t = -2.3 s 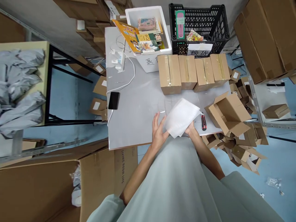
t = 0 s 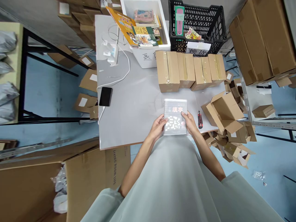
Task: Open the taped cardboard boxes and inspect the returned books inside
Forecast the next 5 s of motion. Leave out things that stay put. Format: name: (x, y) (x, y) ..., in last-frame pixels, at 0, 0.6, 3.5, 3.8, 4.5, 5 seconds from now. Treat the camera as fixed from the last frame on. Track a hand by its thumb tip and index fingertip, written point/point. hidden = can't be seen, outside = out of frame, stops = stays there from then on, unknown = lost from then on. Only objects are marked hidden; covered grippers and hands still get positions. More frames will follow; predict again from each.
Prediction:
white foam wrapping sleeve: (175, 117) (177, 115) (146, 123) (160, 122) (219, 126) (233, 114)
small black crossword book: (175, 118) (178, 117) hidden hidden (169, 120) (169, 120)
left hand: (169, 119)/(169, 115) (173, 120)/(167, 112) (150, 123)/(149, 124) (165, 125)/(162, 124) (217, 133)/(216, 131) (224, 117)/(227, 115)
right hand: (182, 112)/(181, 111) (178, 112)/(175, 114) (162, 129)/(165, 119) (164, 141)/(167, 120) (215, 128)/(213, 122) (226, 119)/(229, 111)

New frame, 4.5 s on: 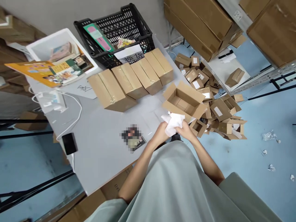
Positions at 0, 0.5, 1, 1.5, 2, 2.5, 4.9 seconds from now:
white foam wrapping sleeve: (173, 123) (186, 102) (180, 101) (178, 105) stops
small black crossword book: (133, 138) (133, 138) (133, 138) (131, 138) (124, 144) (89, 155) (99, 149)
left hand: (175, 131)/(174, 129) (180, 110)/(182, 105) (164, 114)/(164, 110) (131, 145)/(129, 143) (127, 145)/(129, 144) (90, 161)/(104, 149) (99, 145)/(112, 144)
right hand: (171, 127)/(170, 120) (182, 110)/(185, 100) (186, 106)/(187, 100) (145, 137)/(145, 134) (131, 145)/(137, 145) (109, 149)/(116, 142) (112, 141)/(120, 130)

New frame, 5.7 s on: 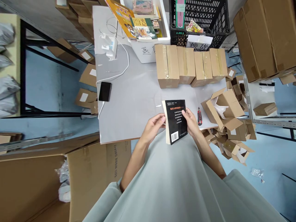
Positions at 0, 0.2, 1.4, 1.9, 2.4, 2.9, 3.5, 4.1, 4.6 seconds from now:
small black crossword book: (176, 121) (177, 124) (191, 122) (191, 127) (188, 128) (175, 118) (175, 119) (173, 116) (167, 105)
left hand: (166, 117)/(170, 118) (174, 119)/(176, 117) (171, 117)/(171, 110) (183, 125)/(193, 115) (187, 128)/(188, 114) (165, 114)/(162, 107) (167, 121)/(163, 119) (164, 117)/(162, 116) (172, 116)/(167, 116)

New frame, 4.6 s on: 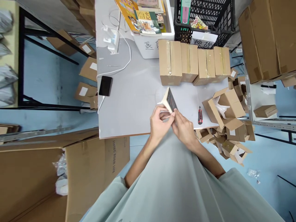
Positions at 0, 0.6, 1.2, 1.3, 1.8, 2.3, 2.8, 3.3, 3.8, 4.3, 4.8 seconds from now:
small black crossword book: (169, 102) (175, 111) (173, 116) (173, 116) (174, 108) (175, 119) (170, 105) (166, 113) (175, 115) (170, 109) (173, 109)
left hand: (174, 113)/(169, 112) (168, 116)/(167, 115) unknown
right hand: (173, 120)/(171, 110) (184, 116)/(182, 114) (180, 114)/(178, 115) (180, 114)/(178, 114) (181, 117)/(180, 113) (179, 115)/(179, 113) (170, 113)/(174, 104) (174, 114)/(171, 111) (178, 113)/(180, 113) (166, 126)/(170, 110) (176, 113)/(175, 111)

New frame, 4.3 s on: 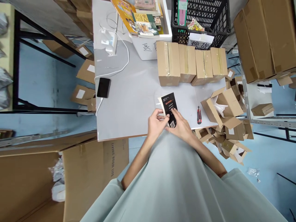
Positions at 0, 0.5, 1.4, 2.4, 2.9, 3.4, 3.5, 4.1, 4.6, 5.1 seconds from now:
white foam wrapping sleeve: (220, 109) (220, 109) (220, 109) (220, 109) (220, 109) (246, 124) (252, 131) (249, 146) (246, 146) (245, 153)
small black crossword book: (169, 110) (172, 110) (155, 67) (153, 24) stops
open cardboard box: (222, 109) (222, 109) (222, 109) (222, 109) (229, 114) (234, 118) (239, 124) (232, 138) (227, 139) (223, 143)
left hand: (170, 115)/(165, 113) (158, 110)/(156, 106) (138, 64)/(138, 57) (180, 116)/(180, 114) (205, 108)/(204, 107) (230, 122)/(228, 122) (237, 129)/(234, 128) (237, 144)/(234, 142) (236, 147)/(232, 146) (235, 151)/(231, 149)
right hand: (165, 126)/(169, 110) (175, 112)/(175, 111) (154, 62)/(158, 62) (201, 121)/(198, 120) unknown

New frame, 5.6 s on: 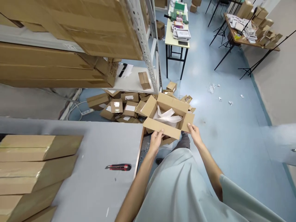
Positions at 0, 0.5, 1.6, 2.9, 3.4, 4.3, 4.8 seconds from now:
white foam wrapping sleeve: (167, 116) (194, 81) hidden hidden hidden hidden hidden
open cardboard box: (168, 116) (187, 89) (199, 98) stops
small taped cardboard box: (39, 148) (39, 148) (39, 148) (39, 148) (35, 149) (74, 167) outside
left hand: (164, 129)/(164, 129) (192, 85)/(191, 87) (160, 137)/(159, 137) (25, 208)/(27, 201) (48, 161)/(42, 161) (44, 206)/(48, 198) outside
right hand: (188, 123)/(185, 126) (209, 84)/(205, 88) (172, 113)/(169, 116) (49, 173)/(61, 162) (40, 149)/(52, 138) (65, 201)/(72, 180) outside

